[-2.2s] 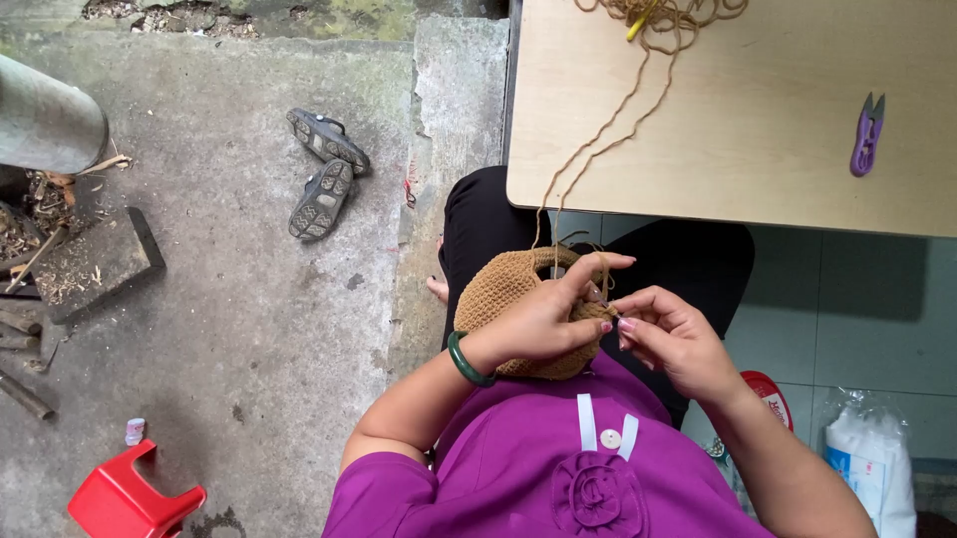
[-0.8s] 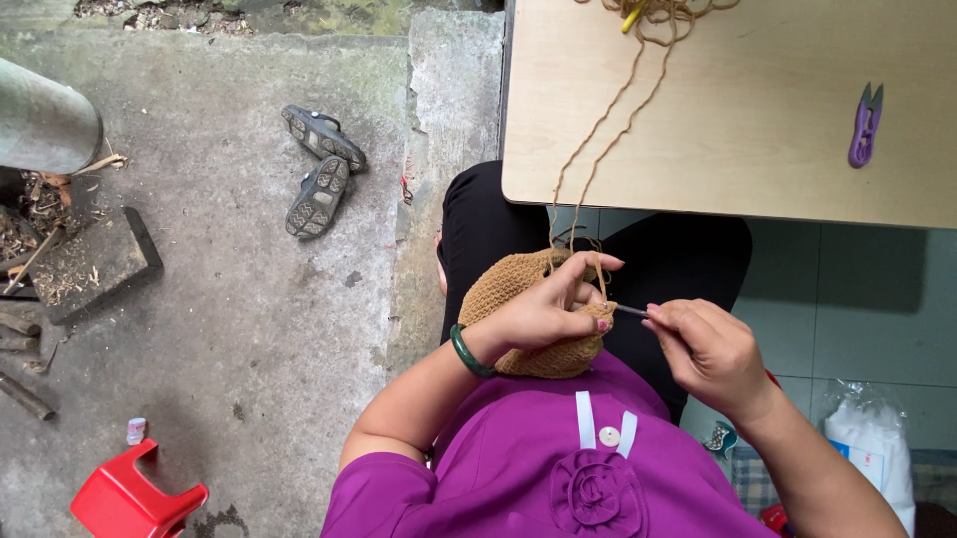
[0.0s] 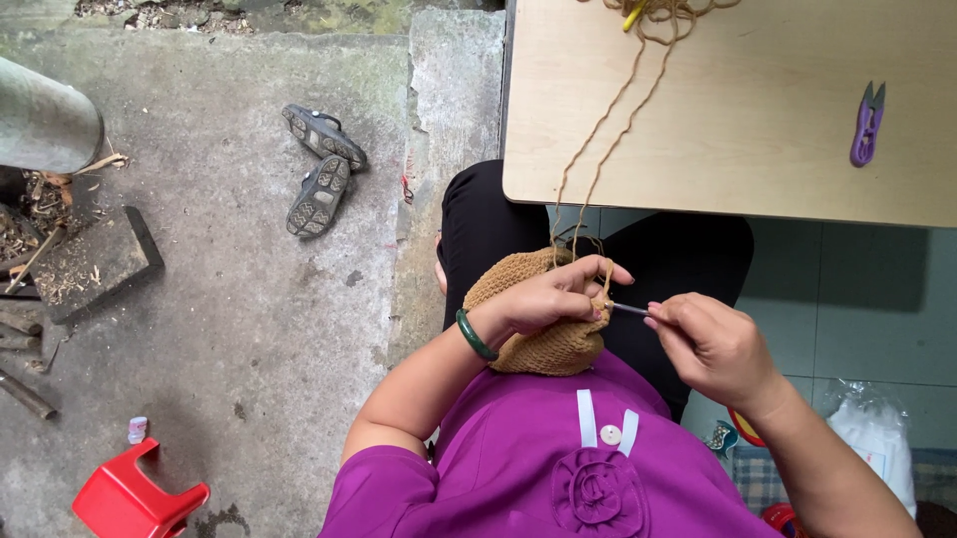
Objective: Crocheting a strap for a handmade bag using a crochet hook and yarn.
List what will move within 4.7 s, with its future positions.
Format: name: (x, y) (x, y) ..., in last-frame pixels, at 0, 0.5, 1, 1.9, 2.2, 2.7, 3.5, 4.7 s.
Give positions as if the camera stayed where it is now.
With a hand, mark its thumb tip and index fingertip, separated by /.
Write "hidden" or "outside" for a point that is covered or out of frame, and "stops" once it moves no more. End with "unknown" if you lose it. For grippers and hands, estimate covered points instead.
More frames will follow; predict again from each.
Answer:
tan crocheted bag with strap: (538, 341) (539, 344) (536, 348) (468, 286) (430, 298) (518, 336) (479, 309) (536, 351)
pink-handled crochet hook: (637, 311) (640, 310) (602, 302) (567, 301) (571, 278) (603, 273) (614, 304) (636, 305)
left hand: (595, 315)/(629, 282) (603, 317)/(631, 280) (605, 331)/(628, 288) (572, 299)/(573, 283) (572, 278)/(576, 231) (590, 275)/(611, 211) (595, 286)/(576, 212) (604, 304)/(637, 235)
right hand: (651, 313)/(650, 320) (656, 320)/(646, 304) (627, 304)/(604, 298) (584, 311)/(569, 298) (593, 284)/(578, 282) (643, 287)/(613, 271) (611, 292)/(613, 275) (642, 306)/(623, 276)

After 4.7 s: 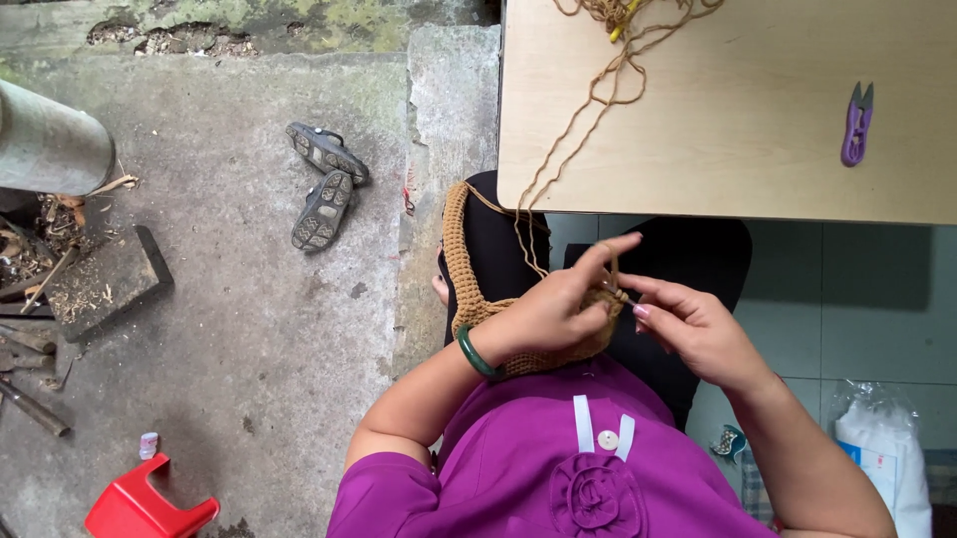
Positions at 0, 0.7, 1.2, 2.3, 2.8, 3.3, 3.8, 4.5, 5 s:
tan crocheted bag with strap: (538, 356) (551, 345) (552, 346) (537, 302) (547, 297) (575, 322) (589, 267) (581, 282) (551, 327)
pink-handled crochet hook: (637, 308) (634, 293) (633, 296) (584, 238) (616, 245) (596, 252) (598, 259) (603, 290) (604, 267)
left hand: (604, 308)/(635, 239) (605, 306)/(619, 242) (608, 303)/(628, 253) (565, 255)/(582, 218) (572, 234)/(597, 171) (585, 243)/(600, 192) (576, 265)/(573, 181) (570, 296)/(618, 238) (582, 276)/(613, 214)
right hand: (643, 309)/(623, 279) (647, 300)/(638, 295) (643, 306)/(628, 282) (610, 247)/(586, 239) (623, 254)/(591, 236) (598, 256)/(600, 232) (601, 268)/(602, 255) (615, 301)/(598, 263) (608, 278)/(612, 264)

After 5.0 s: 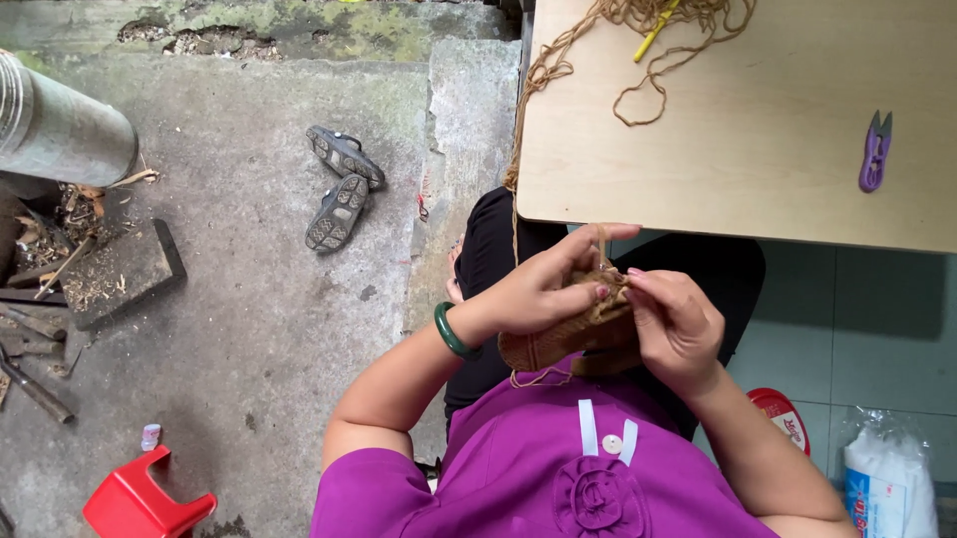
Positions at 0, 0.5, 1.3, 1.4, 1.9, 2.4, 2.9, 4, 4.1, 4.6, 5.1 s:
tan crocheted bag with strap: (568, 335) (546, 327) (590, 307) (588, 307) (602, 280) (597, 260) (604, 277) (587, 341) (584, 342) (534, 341) (594, 303)
pink-handled crochet hook: (622, 278) (633, 293) (614, 302) (609, 304) (653, 318) (634, 302) (640, 286) (658, 277) (657, 277) (657, 306) (620, 302)
left hand: (600, 286)/(633, 226) (591, 302)/(628, 252) (606, 324)/(635, 257) (604, 324)/(624, 269) (590, 317)/(620, 283) (621, 307)/(632, 283) (610, 298)/(616, 233) (640, 298)/(646, 223) (635, 300)/(647, 224) (603, 310)/(639, 263) (606, 324)/(636, 255)
right hand: (626, 289)/(631, 276) (658, 300)/(642, 295) (627, 319)/(612, 295) (621, 320)/(608, 301) (676, 319)/(626, 305) (637, 308)/(637, 282) (667, 300)/(644, 289) (659, 288)/(661, 266) (661, 287)/(663, 274) (685, 313)/(674, 311) (641, 321)/(625, 304)

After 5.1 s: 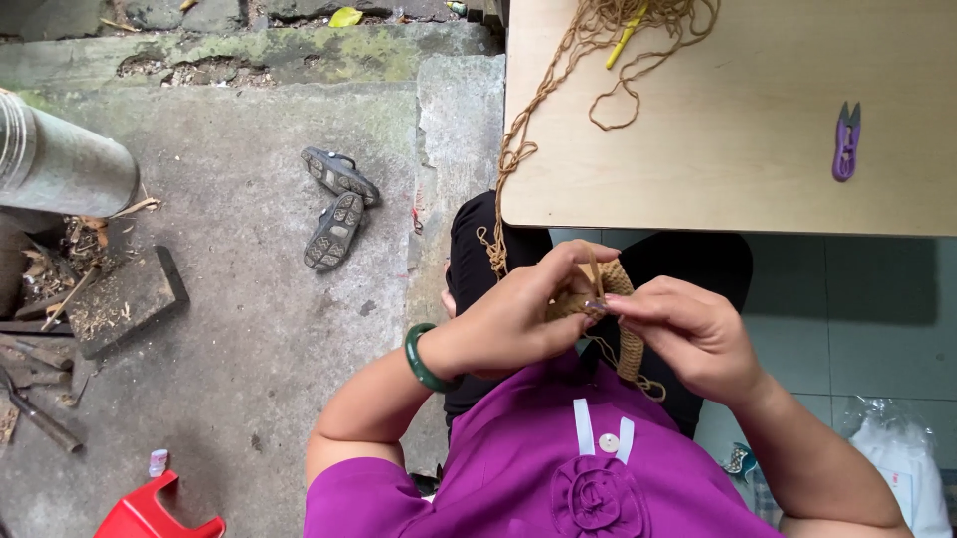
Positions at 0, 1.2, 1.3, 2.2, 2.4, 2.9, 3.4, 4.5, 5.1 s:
tan crocheted bag with strap: (577, 305) (512, 287) (512, 283) (519, 283) (538, 349) (524, 353) (535, 360) (530, 286) (524, 292)
pink-handled crochet hook: (604, 303) (615, 296) (614, 294) (625, 301) (618, 285) (639, 318) (612, 299) (614, 328) (640, 303)
left hand: (590, 325)/(615, 257) (597, 292)/(583, 221) (599, 293)/(585, 223) (607, 301)/(614, 238) (606, 305)/(621, 262) (589, 326)/(608, 313) (596, 309)/(621, 281) (598, 295)/(611, 257) (606, 305)/(615, 264)
right hand: (625, 321)/(609, 304) (617, 293)/(622, 269) (616, 293)/(624, 268) (627, 296)/(620, 269) (627, 293)/(617, 275) (658, 321)/(647, 321) (652, 309)/(622, 295) (613, 309)/(614, 289) (650, 316)/(637, 311)

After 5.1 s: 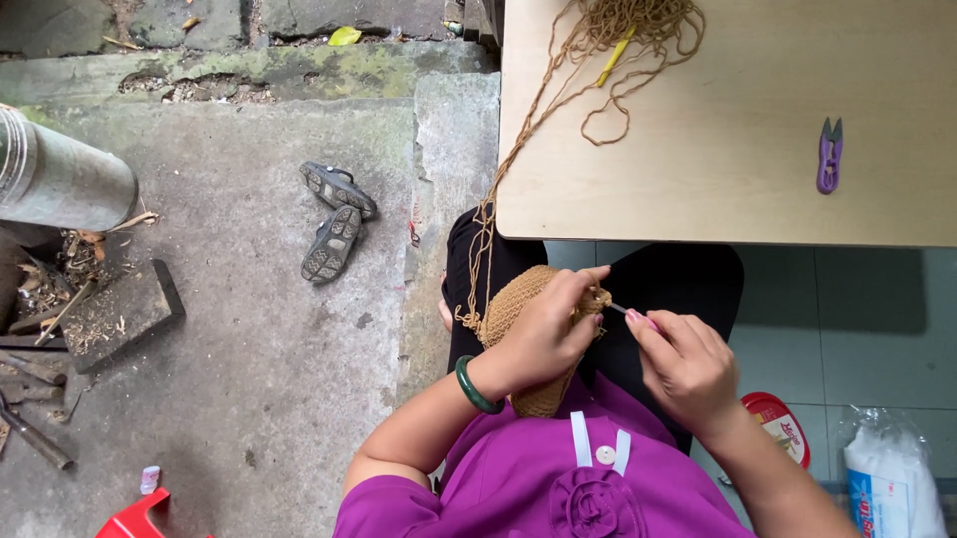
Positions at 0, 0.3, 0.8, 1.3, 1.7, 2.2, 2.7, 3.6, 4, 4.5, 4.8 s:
tan crocheted bag with strap: (517, 305) (520, 301) (522, 306) (532, 367) (521, 369) (521, 371) (521, 373) (489, 285) (494, 289) (570, 375) (555, 273)
pink-handled crochet hook: (631, 315) (632, 327) (621, 329) (631, 316) (637, 332) (626, 329) (632, 331) (609, 281) (615, 283) (581, 320) (635, 204)
left hand: (598, 317)/(606, 277) (596, 324)/(628, 292) (609, 320)/(621, 270) (598, 340)/(615, 296) (588, 346)/(616, 322) (589, 347)/(627, 330) (592, 341)/(615, 327) (597, 293)/(603, 280) (592, 305)/(608, 264) (542, 312)/(563, 279) (525, 264)/(558, 183)
right hand: (641, 327)/(629, 323) (651, 336)/(635, 323) (624, 310)/(614, 288) (643, 326)/(638, 321) (660, 336)/(652, 337) (645, 334)/(639, 337) (648, 338)/(630, 321) (621, 294)/(611, 280) (625, 293)/(618, 278) (593, 328)/(585, 317) (645, 238)/(660, 217)

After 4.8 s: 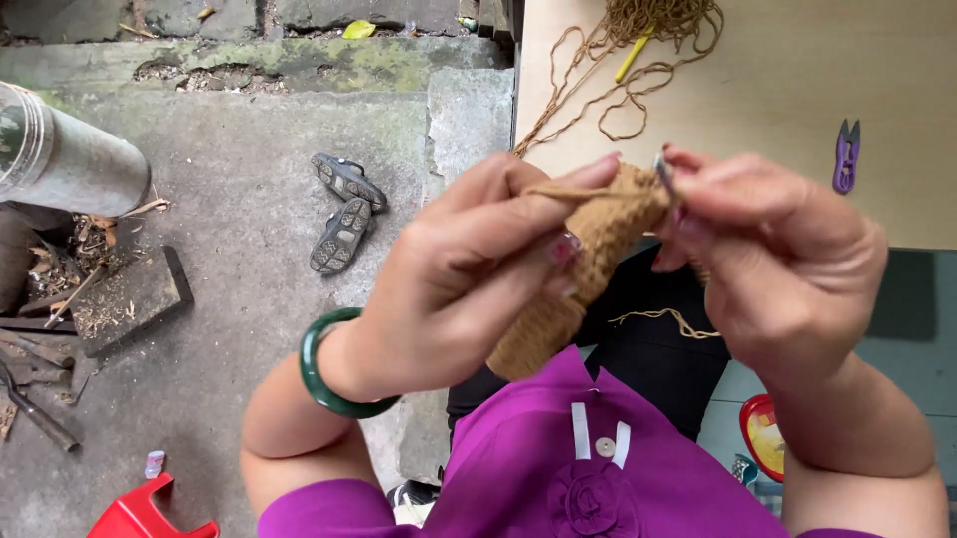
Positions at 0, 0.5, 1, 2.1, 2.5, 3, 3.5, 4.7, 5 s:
tan crocheted bag with strap: (589, 257) (675, 78) (630, 188) (569, 302) (490, 305) (558, 333) (551, 344) (506, 306) (560, 338)
pink-handled crochet hook: (670, 191) (835, 65) (749, 120) (606, 251) (597, 256) (611, 278) (602, 289) (616, 290) (619, 300)
left hand: (563, 245)/(601, 165) (468, 276)/(497, 255) (375, 159)/(361, 125) (550, 286)/(567, 281) (577, 273)/(565, 226) (591, 290)/(595, 253) (599, 308)/(599, 219) (621, 298)/(603, 295) (603, 299)/(584, 217)
right hand: (677, 226)/(696, 204) outside (753, 107)/(755, 64) (613, 260)/(606, 243) (603, 259)/(598, 235) (614, 282)/(608, 256) (628, 296)/(611, 288) (628, 300)/(612, 287) (621, 300)/(628, 280)

